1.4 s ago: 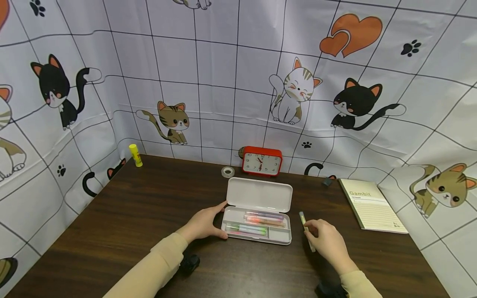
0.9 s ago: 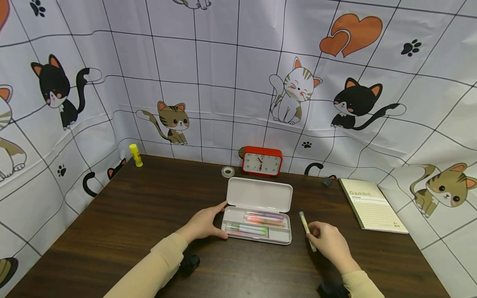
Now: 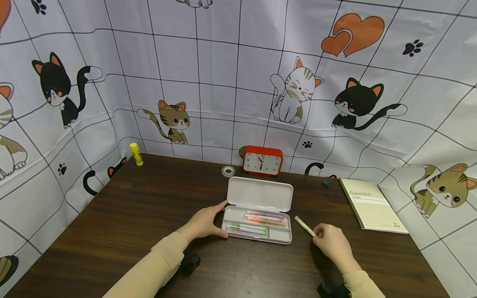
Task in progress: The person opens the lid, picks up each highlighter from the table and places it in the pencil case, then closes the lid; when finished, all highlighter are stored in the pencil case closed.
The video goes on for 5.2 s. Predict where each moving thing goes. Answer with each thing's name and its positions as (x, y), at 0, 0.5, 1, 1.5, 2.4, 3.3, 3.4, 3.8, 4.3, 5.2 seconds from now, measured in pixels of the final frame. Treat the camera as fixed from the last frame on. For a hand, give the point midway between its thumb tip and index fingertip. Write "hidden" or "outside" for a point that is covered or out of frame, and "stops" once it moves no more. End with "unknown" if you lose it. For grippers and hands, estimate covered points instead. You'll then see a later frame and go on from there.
pale yellow-green highlighter: (309, 229) (303, 226) (292, 225) (277, 225) (250, 225) (246, 225) stops
right hand: (312, 236) (306, 231) (295, 229) (280, 229) (254, 226) (253, 225) (255, 225) (266, 221) (284, 218) (287, 212)

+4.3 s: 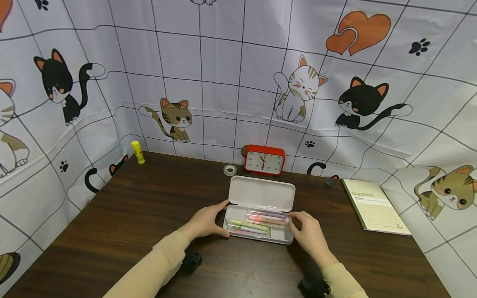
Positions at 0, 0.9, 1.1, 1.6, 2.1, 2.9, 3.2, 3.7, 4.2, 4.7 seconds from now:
white pencil case with hinged lid: (261, 209) (261, 209) (261, 209) (261, 209) (261, 209) (259, 218) (259, 218) (259, 220) stops
right hand: (286, 218) (289, 212) (288, 212) (288, 212) (288, 209) (292, 208) (290, 212) (286, 220) (285, 223) (285, 224)

